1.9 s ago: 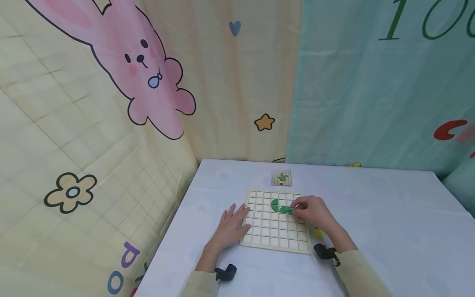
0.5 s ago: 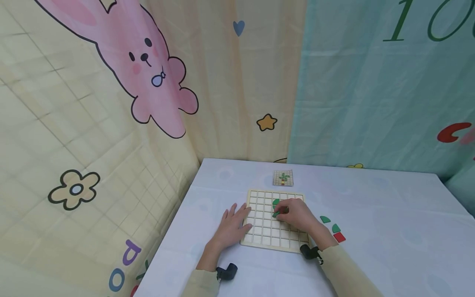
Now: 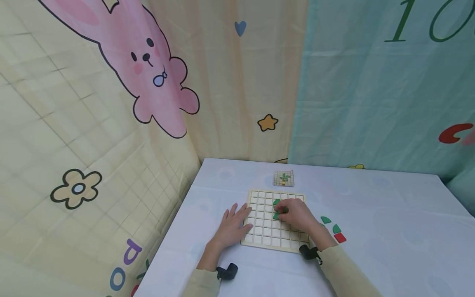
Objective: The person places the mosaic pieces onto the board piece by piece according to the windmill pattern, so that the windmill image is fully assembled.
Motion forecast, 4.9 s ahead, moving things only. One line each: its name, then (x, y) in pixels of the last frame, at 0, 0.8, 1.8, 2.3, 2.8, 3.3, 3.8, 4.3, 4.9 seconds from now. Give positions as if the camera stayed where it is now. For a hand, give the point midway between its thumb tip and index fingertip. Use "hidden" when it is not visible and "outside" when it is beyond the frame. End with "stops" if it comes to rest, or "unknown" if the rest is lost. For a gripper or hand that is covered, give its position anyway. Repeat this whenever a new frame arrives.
right hand: (275, 216) (273, 217) (275, 216) (293, 211) (308, 211) (320, 217) (324, 222) stops

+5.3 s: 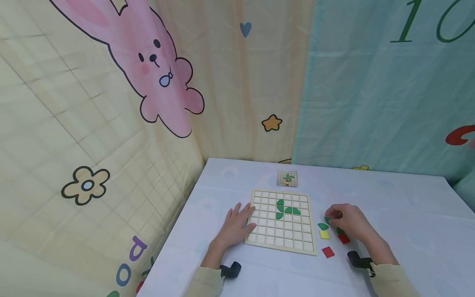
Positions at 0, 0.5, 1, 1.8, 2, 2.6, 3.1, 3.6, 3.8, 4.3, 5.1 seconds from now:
green quarter-circle mosaic piece: (327, 219) (322, 217) (316, 216) (301, 211) (297, 210) (285, 213) (275, 216) (273, 218) stops
right hand: (327, 221) (321, 219) (313, 216) (299, 211) (296, 210) (283, 213) (274, 215) (271, 217) stops

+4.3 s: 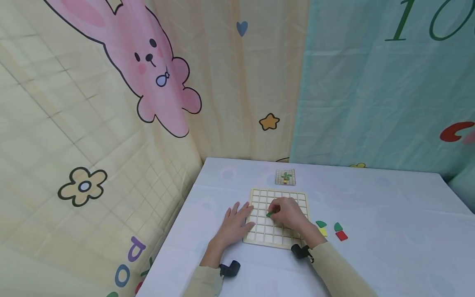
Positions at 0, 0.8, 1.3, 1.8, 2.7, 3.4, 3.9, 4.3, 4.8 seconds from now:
right hand: (269, 217) (267, 217) (268, 215) (277, 209) (309, 211) (320, 224) stops

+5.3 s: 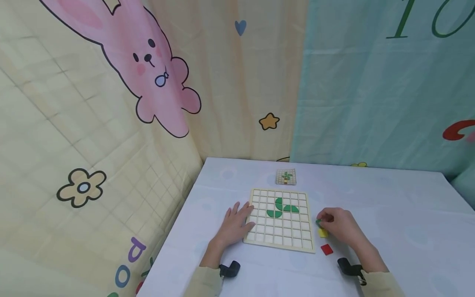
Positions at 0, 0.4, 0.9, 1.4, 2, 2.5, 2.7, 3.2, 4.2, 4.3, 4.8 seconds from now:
green quarter-circle mosaic piece: (319, 223) (315, 222) (310, 220) (306, 216) (300, 215) (296, 215) (293, 214) (288, 215) stops
right hand: (318, 225) (315, 223) (309, 220) (304, 216) (297, 215) (293, 215) (291, 215) (288, 215) (286, 217) (286, 217) (293, 216)

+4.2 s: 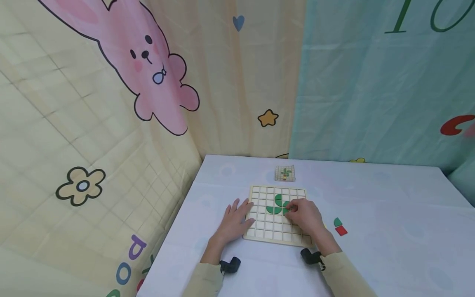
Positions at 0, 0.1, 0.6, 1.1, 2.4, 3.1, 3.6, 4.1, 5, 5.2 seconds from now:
green quarter-circle mosaic piece: (338, 222) (338, 222) (338, 222) (338, 222) (338, 222) (338, 219) (335, 218) (331, 219) stops
right hand: (285, 213) (286, 213) (292, 212) (304, 212) (329, 220) (336, 221) (332, 221) (330, 222) (327, 222) (326, 221)

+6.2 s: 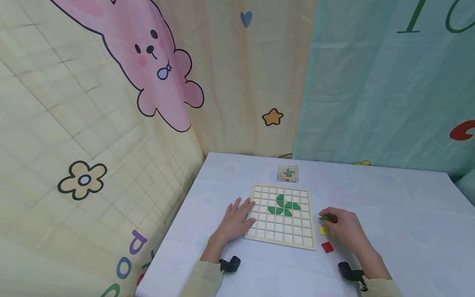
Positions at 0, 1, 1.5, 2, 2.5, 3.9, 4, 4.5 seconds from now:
green quarter-circle mosaic piece: (324, 218) (308, 215) (301, 215) (293, 219) (288, 220) stops
right hand: (320, 221) (308, 217) (300, 216) (292, 219) (287, 220) (287, 220) (287, 221) (295, 215)

